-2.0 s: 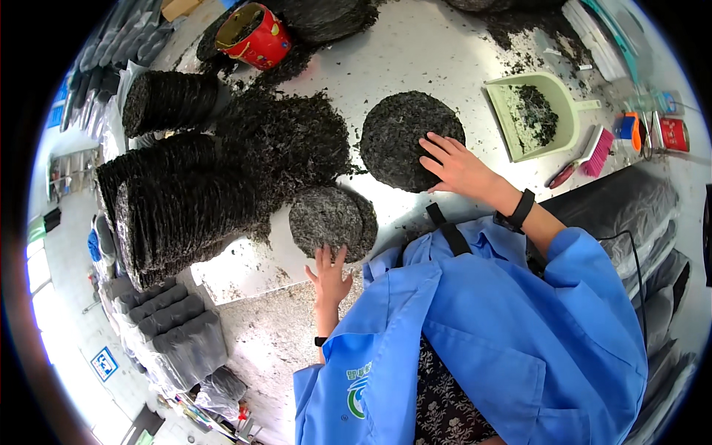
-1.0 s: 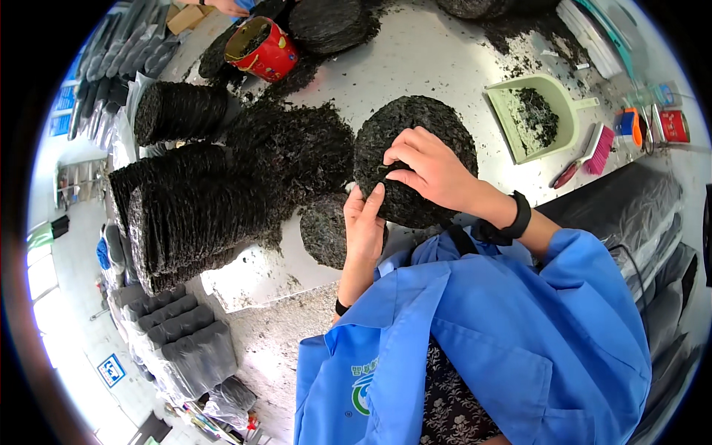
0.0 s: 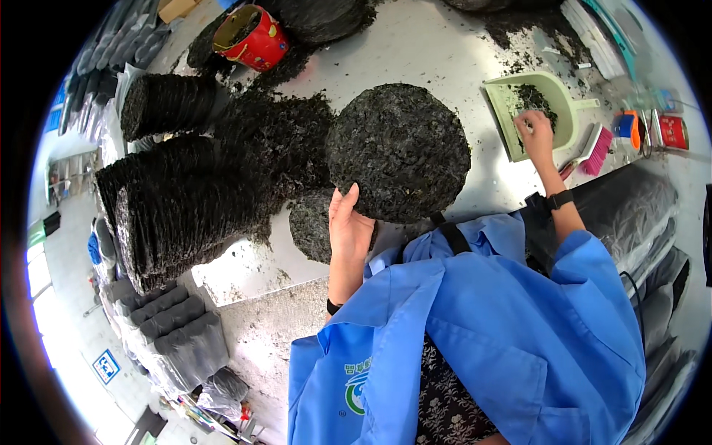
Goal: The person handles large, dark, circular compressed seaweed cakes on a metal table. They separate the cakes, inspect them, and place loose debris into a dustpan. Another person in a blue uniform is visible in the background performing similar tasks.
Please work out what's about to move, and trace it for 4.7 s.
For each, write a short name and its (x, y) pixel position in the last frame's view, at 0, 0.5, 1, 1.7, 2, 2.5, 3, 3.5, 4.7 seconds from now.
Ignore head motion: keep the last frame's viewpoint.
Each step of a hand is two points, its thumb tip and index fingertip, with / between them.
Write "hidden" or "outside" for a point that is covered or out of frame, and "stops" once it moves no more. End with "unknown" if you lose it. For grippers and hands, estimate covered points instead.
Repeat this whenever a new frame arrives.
round dark seaweed cake: (398, 152) (394, 150) (388, 141) (328, 229) hidden hidden hidden hidden hidden
round dark seaweed cake: hidden hidden hidden (412, 142) (443, 92) (406, 147) (402, 152) (387, 163) (320, 239)
round dark seaweed cake: hidden hidden hidden hidden (412, 144) hidden hidden hidden (424, 120)
left hand: (353, 189)/(352, 170) (351, 188)/(349, 169) (347, 188)/(334, 177) (294, 248)/(275, 247) (308, 216)/(289, 206) (353, 200)/(344, 187) (347, 212)/(331, 188) (349, 208)/(329, 189) (348, 198)/(331, 176)
right hand: (518, 121)/(521, 118) (466, 133)/(444, 117) (429, 148)/(434, 151) (429, 191)/(423, 160) (477, 125)/(474, 115) (468, 122)/(450, 122) (453, 133)/(444, 121) (439, 141)/(430, 129) (490, 111)/(474, 114)

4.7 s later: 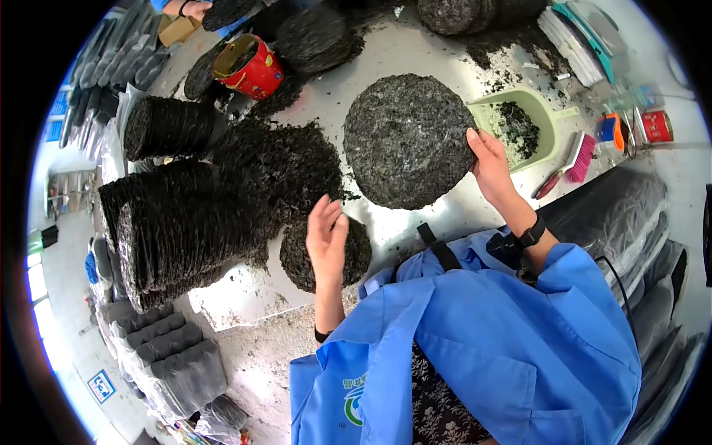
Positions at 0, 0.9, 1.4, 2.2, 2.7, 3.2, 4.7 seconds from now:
round dark seaweed cake: (409, 141) (382, 181) (321, 252) stops
round dark seaweed cake: hidden hidden (402, 163) (417, 128) (391, 162) (388, 167) (361, 205)
left hand: (342, 218)/(326, 198) (349, 226)/(329, 211) (298, 275)/(283, 266) (321, 229)/(305, 213) (342, 214)/(336, 201) (333, 220)/(319, 201) (326, 254)/(337, 240)
right hand: (471, 129)/(457, 133) (430, 167)/(423, 155) (430, 190)/(429, 173) (473, 123)/(462, 115) (449, 143)/(434, 139) (453, 140)/(437, 141) (423, 158)/(415, 159)

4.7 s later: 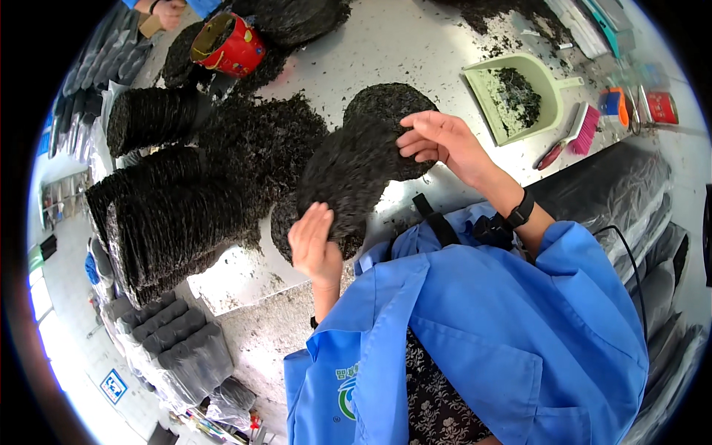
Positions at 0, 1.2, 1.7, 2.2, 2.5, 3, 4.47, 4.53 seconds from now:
round dark seaweed cake: (349, 178) (313, 229) (313, 229) hidden hidden hidden hidden hidden
round dark seaweed cake: (392, 127) (396, 116) (273, 217) (310, 230) (310, 230) (310, 230) hidden hidden
round dark seaweed cake: hidden hidden (396, 133) (418, 102) (390, 138) (385, 140) (305, 225) (301, 235)
left hand: (315, 232)/(326, 217) (343, 180)/(329, 162) (291, 250)/(276, 238) (330, 237)/(315, 223) (342, 189)/(340, 176) (344, 211)/(348, 189) (281, 264)/(272, 251) (280, 268)/(273, 256)
right hand: (417, 125)/(408, 126) (457, 101)/(444, 100) (431, 168)/(423, 142) (455, 122)/(452, 108) (443, 121)/(430, 117) (437, 129)/(426, 114) (440, 200)/(414, 165) (438, 198)/(415, 164)

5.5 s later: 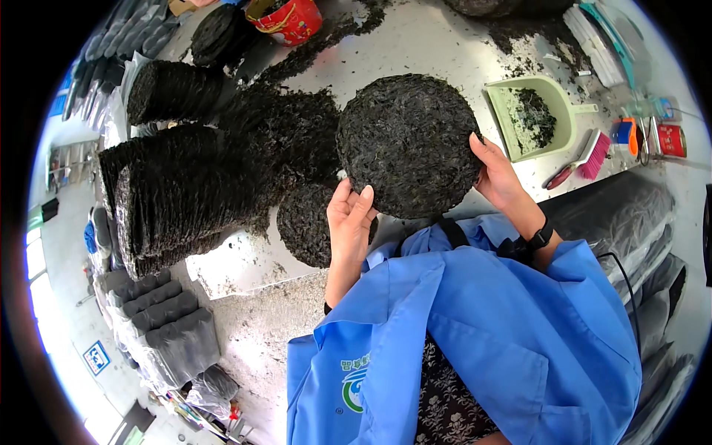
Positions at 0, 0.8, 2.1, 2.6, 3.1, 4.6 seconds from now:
round dark seaweed cake: (409, 146) (401, 136) (406, 157) (314, 225) (319, 219) hidden
round dark seaweed cake: hidden hidden hidden (430, 154) (434, 118) (301, 230)
left hand: (366, 189)/(363, 176) (395, 185)/(386, 174) (346, 190)/(353, 173) (289, 246)/(267, 242) (316, 214)/(301, 200) (272, 256)/(268, 246)
right hand: (474, 137)/(452, 134) (408, 180)/(410, 174) (452, 140)/(452, 140) (448, 198)/(434, 163) (467, 145)/(465, 128) (440, 189)/(435, 154)

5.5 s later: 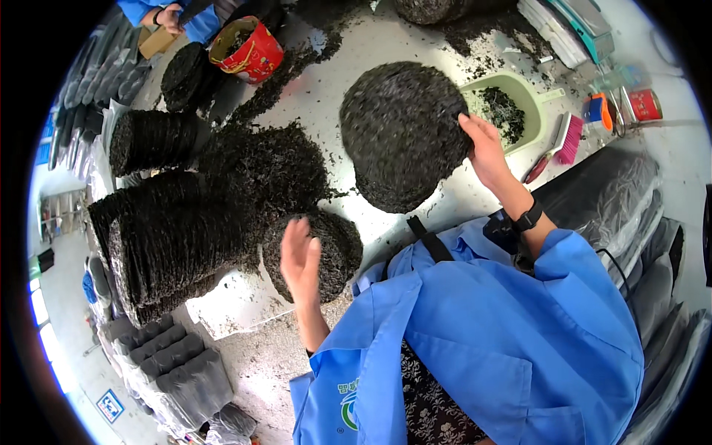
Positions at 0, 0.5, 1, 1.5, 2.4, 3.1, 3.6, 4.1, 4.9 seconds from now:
round dark seaweed cake: (406, 125) (342, 150) (322, 158) (327, 156) (359, 152) (372, 202) (384, 214) (360, 205) (378, 223)
left hand: (313, 239)/(293, 221) (342, 209)/(345, 183) (356, 210)/(360, 186) (344, 201)/(354, 179) (337, 222)/(323, 190) (345, 215)/(337, 191) (372, 212)/(359, 181) (322, 228)/(304, 208) (357, 220)/(349, 175)
right hand: (462, 118)/(451, 118) (411, 152)/(398, 149) (391, 176)/(394, 170) (430, 141)/(426, 144) (418, 153)/(416, 137) (397, 159)/(394, 144) (373, 173)/(374, 168) (462, 108)/(458, 110) (375, 175)/(369, 168)

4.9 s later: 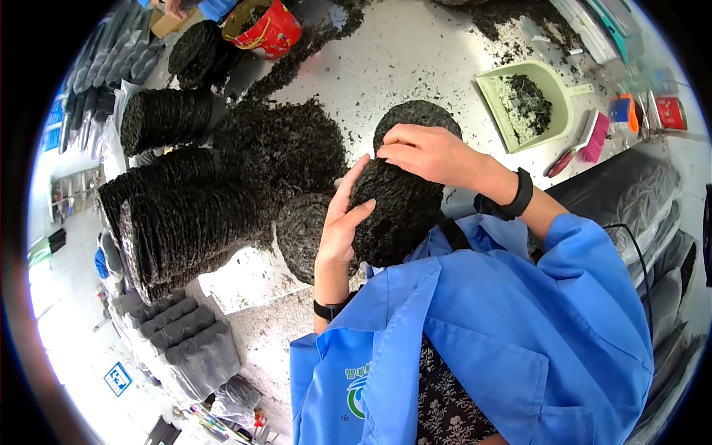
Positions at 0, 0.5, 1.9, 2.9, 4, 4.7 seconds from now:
round dark seaweed cake: (395, 211) (377, 208) (319, 244) (338, 177) (327, 172) (316, 242)
round dark seaweed cake: (417, 136) (417, 136) (435, 95) (446, 99) (434, 149) (404, 170)
left hand: (374, 207)/(367, 159) (335, 219)/(320, 186) (345, 274)/(337, 248) (327, 228)/(321, 191) (331, 237)/(321, 194) (362, 226)/(352, 191)
right hand: (395, 161)/(389, 154) (463, 99)/(457, 98) (488, 108)/(478, 98) (523, 108)/(514, 98) (507, 121)/(498, 118) (470, 140)/(457, 137)

